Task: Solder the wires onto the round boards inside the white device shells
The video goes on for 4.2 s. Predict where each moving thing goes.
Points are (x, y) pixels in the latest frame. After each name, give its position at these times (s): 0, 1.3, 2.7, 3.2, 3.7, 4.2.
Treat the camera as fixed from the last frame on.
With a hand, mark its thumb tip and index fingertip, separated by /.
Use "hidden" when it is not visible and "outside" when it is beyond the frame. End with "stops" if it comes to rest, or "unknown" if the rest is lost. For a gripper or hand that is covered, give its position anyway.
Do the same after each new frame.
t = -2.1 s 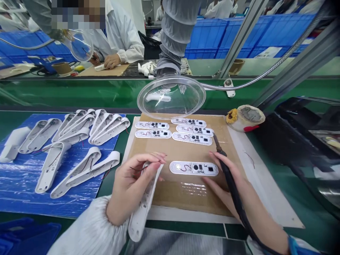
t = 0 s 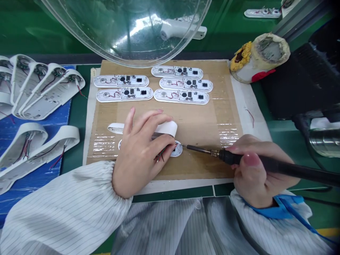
black soldering iron: hidden outside (266, 149) (252, 167) (258, 172) (264, 168)
left hand: (172, 143)/(172, 147) (171, 143)/(174, 145) (166, 148)/(168, 153) (165, 148)/(167, 152) (166, 148)/(167, 151) (168, 149)/(176, 149)

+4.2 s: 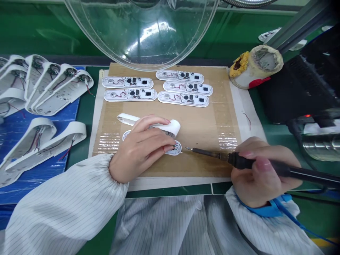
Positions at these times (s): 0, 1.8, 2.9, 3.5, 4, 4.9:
black soldering iron: (258, 164) (295, 107) (270, 145) (248, 160) (234, 140) (215, 114)
white oval circuit board: (152, 143) (153, 144) (153, 143) (154, 143) (153, 143) outside
left hand: (170, 146)/(177, 146) (162, 150)/(171, 146) (170, 147)/(170, 153) (171, 146)/(170, 152) (170, 147)/(171, 153) outside
right hand: (253, 156)/(246, 158) (283, 95)/(287, 77) (268, 142)/(259, 132) (230, 152)/(223, 154) unknown

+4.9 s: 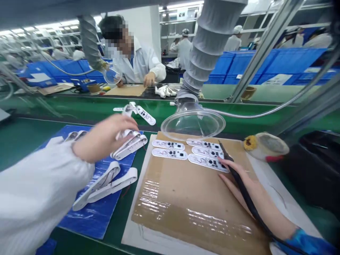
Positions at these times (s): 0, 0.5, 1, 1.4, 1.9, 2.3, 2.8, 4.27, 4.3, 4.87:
black soldering iron: (239, 183) (257, 205) (251, 222) (232, 229) (262, 224) (260, 208) (255, 214) (285, 221) (284, 222) (269, 230)
white device shell: (114, 186) (131, 204) (218, 216) (204, 226) (210, 245) (204, 245) (187, 239) (180, 182) stops
white oval circuit board: (208, 163) (216, 188) (217, 185) (217, 185) (217, 185) (217, 185) (209, 189) (183, 199) stops
left hand: (133, 134)/(136, 132) (143, 180)/(150, 184) (201, 203)/(206, 205) (194, 189)/(202, 190) (215, 213)/(225, 217) (213, 213)/(219, 217) (201, 212)/(207, 216) (202, 199)/(201, 204) stops
right hand: (222, 171)/(221, 157) (229, 205)/(236, 183) (223, 216)/(225, 193) (210, 231)/(220, 202) (223, 216)/(242, 201) (231, 207)/(239, 186) (226, 201)/(227, 182) (290, 215)/(271, 208) (285, 214)/(268, 209) (259, 217)/(251, 219)

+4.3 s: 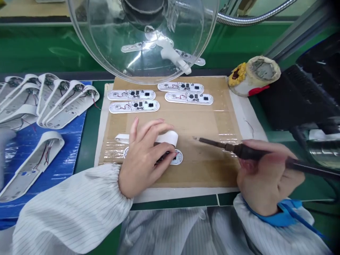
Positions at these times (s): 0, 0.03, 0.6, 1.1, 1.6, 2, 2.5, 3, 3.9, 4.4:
black soldering iron: (263, 156) (260, 157) (242, 168) (242, 170) (241, 168) (250, 171) (205, 167) (200, 166) (238, 171) (244, 174)
left hand: (173, 150)/(172, 155) (173, 151)/(173, 155) (173, 152)/(173, 157) (174, 152)/(173, 156) (174, 151)/(175, 154) (175, 151)/(175, 154) (163, 164)/(175, 162) (175, 160)/(178, 161) (170, 155)/(169, 159) (170, 155)/(169, 159)
right hand: (273, 149)/(249, 144) (265, 149)/(245, 146) (233, 157)/(224, 160) (238, 161)/(228, 164) (233, 159)/(226, 163) (248, 161)/(238, 162) (177, 170)/(188, 137) (175, 166)/(183, 137) (239, 160)/(225, 164) (243, 161)/(228, 162)

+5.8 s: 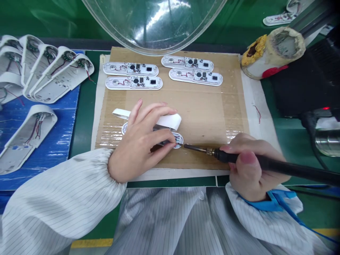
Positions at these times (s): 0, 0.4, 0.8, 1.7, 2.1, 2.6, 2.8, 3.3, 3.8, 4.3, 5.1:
black soldering iron: (244, 159) (259, 160) (255, 156) (265, 156) (299, 103) outside outside (235, 95) (203, 151) (208, 150) (198, 165)
white device shell: (148, 118) (148, 119) (150, 117) (149, 117) (147, 107) hidden hidden hidden hidden hidden hidden
white oval circuit board: (153, 135) (153, 136) (154, 134) (154, 135) (152, 128) hidden hidden hidden hidden hidden hidden
white device shell: (64, 79) (64, 79) (64, 79) (64, 79) (64, 79) (64, 79) (64, 79) (61, 82) (158, 164) (169, 149) (162, 162)
white oval circuit board: (195, 76) (195, 76) (195, 76) (195, 76) (195, 76) (195, 76) (195, 76) (197, 83) (196, 130) stops
left hand: (171, 140)/(172, 146) (173, 141)/(172, 145) (172, 137)/(175, 140) (175, 136)/(172, 140) (142, 121)/(140, 125) unknown
right hand: (239, 151)/(227, 154) (270, 149)/(246, 152) (256, 145)/(239, 148) (271, 144)/(249, 147) (246, 106)/(261, 79) unknown

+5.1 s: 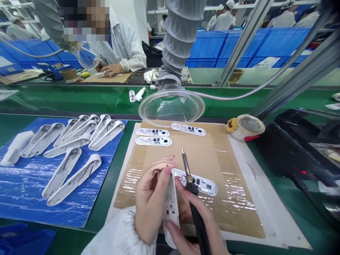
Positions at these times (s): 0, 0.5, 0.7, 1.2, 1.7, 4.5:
black soldering iron: (196, 212) (232, 200) (217, 198) (212, 195) (214, 195) hidden
white device shell: (171, 209) (148, 212) (149, 188) (162, 167) (170, 165) (169, 164)
white oval circuit board: (195, 182) (192, 183) (177, 190) (170, 182) stops
left hand: (167, 168)/(174, 167) (166, 185)/(173, 186) (172, 186)/(179, 190) (187, 180)/(188, 181) (186, 179)/(189, 185) (183, 178)/(187, 186)
right hand: (176, 223)/(189, 192) (209, 196)/(215, 171) (197, 200)/(200, 172) (190, 195)/(199, 166) (191, 196)/(201, 167) unknown

